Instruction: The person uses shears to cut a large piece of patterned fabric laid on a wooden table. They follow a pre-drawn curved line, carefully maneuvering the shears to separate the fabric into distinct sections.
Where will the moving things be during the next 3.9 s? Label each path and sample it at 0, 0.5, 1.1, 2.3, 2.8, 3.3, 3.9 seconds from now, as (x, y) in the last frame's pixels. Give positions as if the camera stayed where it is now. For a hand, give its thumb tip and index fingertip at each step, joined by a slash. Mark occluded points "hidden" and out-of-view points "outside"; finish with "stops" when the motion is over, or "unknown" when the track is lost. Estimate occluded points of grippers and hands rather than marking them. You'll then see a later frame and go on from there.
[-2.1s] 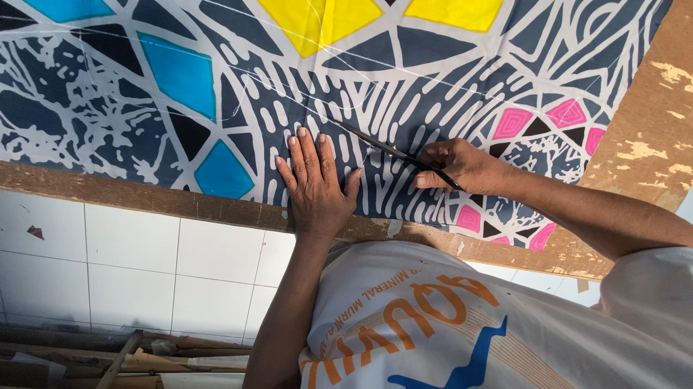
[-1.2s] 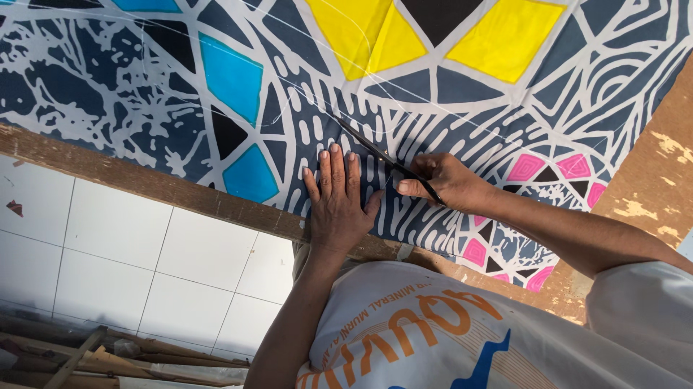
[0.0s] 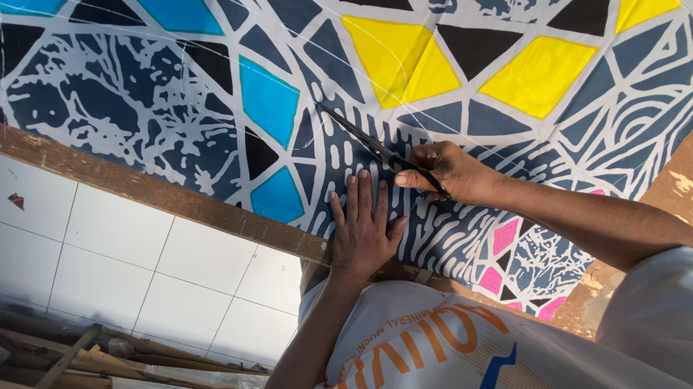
black metal shears: (386, 153) (375, 125) (345, 100) (326, 63) (311, 48) (275, 35) (240, 17)
left hand: (403, 219)/(381, 183) (413, 216)/(393, 180) (419, 212)/(399, 177) (310, 106)/(242, 76) (316, 103)/(249, 78) (322, 104)/(253, 76) (323, 94)/(258, 69)
right hand: (399, 181)/(419, 187) (390, 153)/(407, 157) (356, 124)/(378, 129) (345, 91)/(378, 94) (327, 74)/(360, 75) (295, 62)/(335, 62) (252, 38)/(296, 45)

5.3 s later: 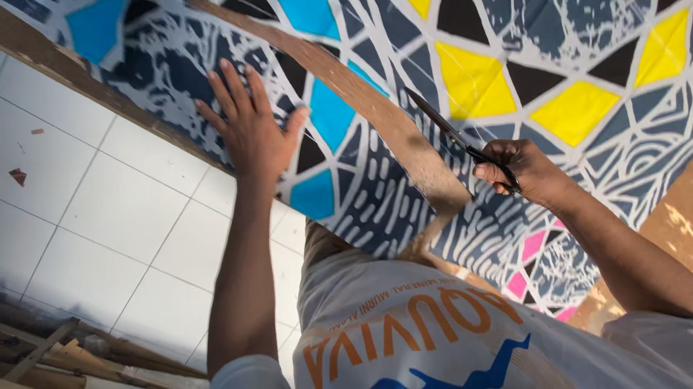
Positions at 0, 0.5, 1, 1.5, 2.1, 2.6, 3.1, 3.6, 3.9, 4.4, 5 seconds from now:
black metal shears: (466, 147) (471, 157) (445, 146) (444, 151) (443, 155) (446, 156) (446, 159) (444, 161) (447, 166) (449, 176) (449, 188)
notched patterned fabric panel: (265, 124) (318, 157) (333, 169) (350, 177) (350, 177) (350, 177) (350, 177) (350, 177) (350, 177) (350, 177) (361, 153)
left hand: (304, 109)/(243, 70) (398, 207)/(365, 172) (378, 200)/(325, 171) (386, 203)/(332, 173) (393, 202)/(342, 171) (395, 201)/(344, 168) (397, 200)/(346, 167) (399, 198)/(349, 166) (404, 195)/(352, 163) (407, 193)/(354, 164) (393, 192)/(348, 137)
right hand: (471, 171)/(482, 174) (490, 185)/(498, 177) (474, 161)/(479, 142) (477, 165)/(488, 146) (484, 169)/(497, 144) (485, 170)/(490, 154) (481, 174)/(488, 158) (481, 178)/(485, 161) (481, 187)/(487, 168) (475, 203)/(484, 187) (471, 218)/(487, 204)

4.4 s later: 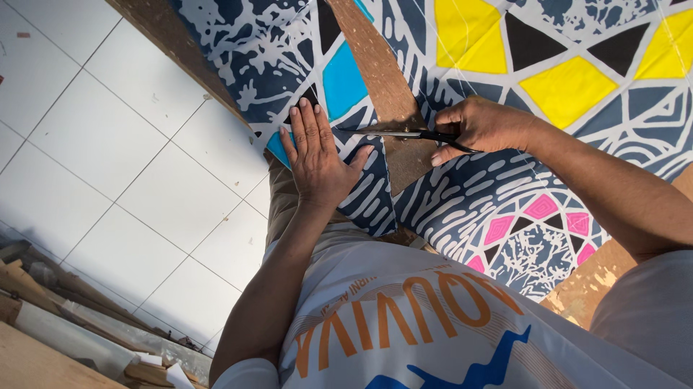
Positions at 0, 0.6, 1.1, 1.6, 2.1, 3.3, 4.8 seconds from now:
black metal shears: (414, 134) (413, 148) (398, 156) (377, 144) (361, 128) (342, 103) (296, 74)
notched patterned fabric panel: (298, 95) (299, 71) (293, 55) (277, 37) (263, 12) (282, 19) (286, 26)
left hand: (369, 147)/(315, 108) (353, 143)/(310, 77) (361, 137)/(314, 75) (360, 135)/(309, 76) (357, 131)/(307, 70) (289, 70)/outside (289, 18)/outside
right hand: (436, 164)/(448, 150) (431, 181)/(450, 170) (402, 188)/(424, 189) (386, 181)/(402, 190) (367, 167)/(380, 175) (337, 141)/(359, 156) (267, 107)/(285, 128)

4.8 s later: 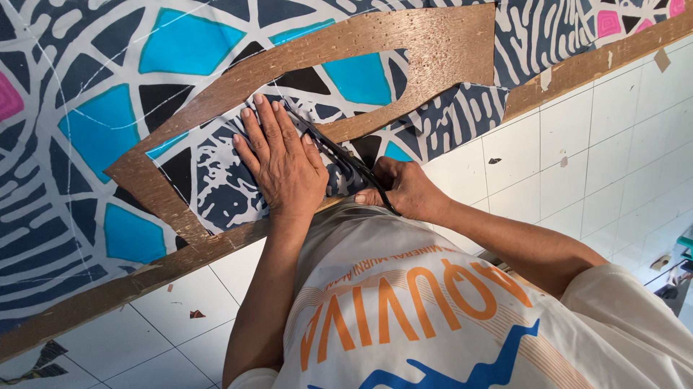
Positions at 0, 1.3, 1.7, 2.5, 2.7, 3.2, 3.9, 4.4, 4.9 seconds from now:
black metal shears: (346, 158) (329, 151) (339, 139) (492, 20) (495, 3) (518, 4) (468, 34) (391, 28) (394, 31)
notched patterned fabric panel: (319, 160) (324, 165) (320, 168) (273, 117) (300, 107) outside outside stops
small blue and black fabric scrap: (352, 84) (352, 84) (352, 84) (352, 84) (352, 84) (352, 84) (321, 13) (320, 48) (379, 58)
left hand: (309, 139)/(274, 104) (310, 141)/(279, 105) (304, 139)/(271, 102) (303, 112)/(288, 126) (322, 126)/(304, 142) outside outside (260, 51)/(252, 27) (288, 60)/(285, 49)
right hand: (359, 203)/(376, 191) (335, 193)/(358, 193) (346, 177)/(359, 181) (481, 66)/(487, 80) (484, 50)/(488, 63) (504, 36)/(501, 53) (465, 55)/(472, 67) (410, 70)/(414, 73) (417, 61)/(421, 70)

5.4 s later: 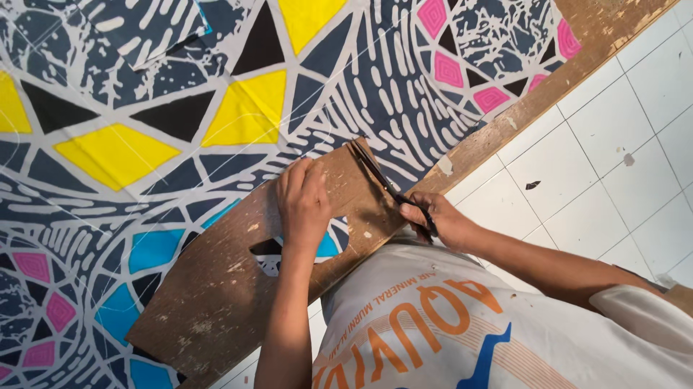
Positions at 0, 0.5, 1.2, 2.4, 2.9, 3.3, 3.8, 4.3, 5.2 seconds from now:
black metal shears: (392, 190) (378, 173) (383, 161) (398, 90) (397, 87) (377, 95) (359, 95) (337, 95) (296, 108)
left hand: (321, 176)/(319, 163) (346, 142)/(345, 128) (357, 150)/(357, 136) (352, 149)/(345, 139) (359, 144)/(352, 136) (362, 139)/(357, 137) (361, 135)/(359, 135) (363, 131)/(359, 128) (363, 123)/(356, 121)
right hand: (402, 206)/(407, 214) (376, 191)/(385, 195) (386, 179)/(396, 188) (424, 94)/(433, 89) (424, 91)/(439, 79) (404, 99)/(419, 87) (385, 98)/(400, 84) (361, 97)/(381, 76) (313, 111)/(331, 89)

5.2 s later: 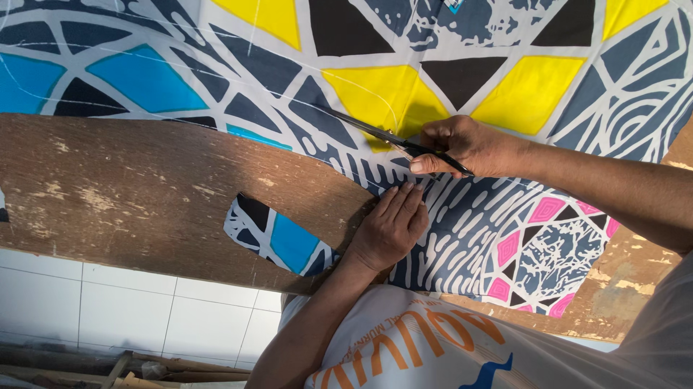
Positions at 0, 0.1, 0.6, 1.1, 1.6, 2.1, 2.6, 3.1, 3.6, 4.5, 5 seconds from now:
black metal shears: (398, 142) (395, 139) (372, 123) (333, 98) (297, 74) (258, 58) (209, 37) (146, 16) outside outside (535, 128)
left hand: (423, 215)/(420, 206) (424, 216)/(421, 205) (429, 216)/(425, 207) (435, 213)/(430, 204) (439, 211)/(434, 199) (449, 204)/(441, 193) (453, 193)/(446, 189) (462, 196)/(453, 191) (463, 192)/(458, 185) (442, 183)/(440, 171) (445, 190)/(446, 177)
right hand: (416, 171)/(432, 163) (412, 167)/(430, 164) (383, 149)/(405, 147) (343, 124)/(370, 122) (309, 103)/(340, 104) (272, 87)/(310, 89) (227, 67)/(268, 63) (172, 47)/(224, 35) (140, 22)/(194, 6) (315, 26)/(352, 16) (572, 155)/(584, 136)

